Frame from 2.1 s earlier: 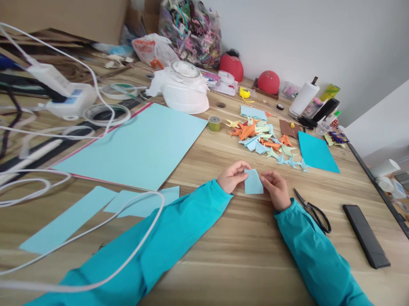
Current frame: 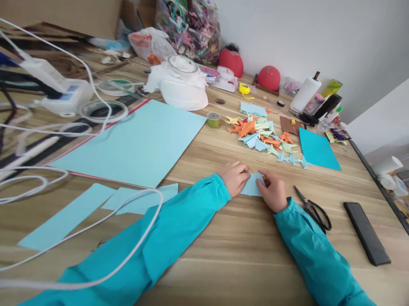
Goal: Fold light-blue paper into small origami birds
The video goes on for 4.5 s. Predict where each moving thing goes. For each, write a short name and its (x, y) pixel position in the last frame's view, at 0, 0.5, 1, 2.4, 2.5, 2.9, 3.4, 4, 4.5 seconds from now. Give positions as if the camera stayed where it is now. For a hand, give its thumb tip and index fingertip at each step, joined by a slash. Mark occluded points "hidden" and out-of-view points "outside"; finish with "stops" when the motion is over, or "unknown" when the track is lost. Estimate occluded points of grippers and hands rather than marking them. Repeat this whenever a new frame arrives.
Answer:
right hand: (258, 180)/(257, 171) (258, 180)/(258, 170) (260, 180)/(258, 170) (258, 180)/(254, 181) (258, 181)/(253, 182) stops

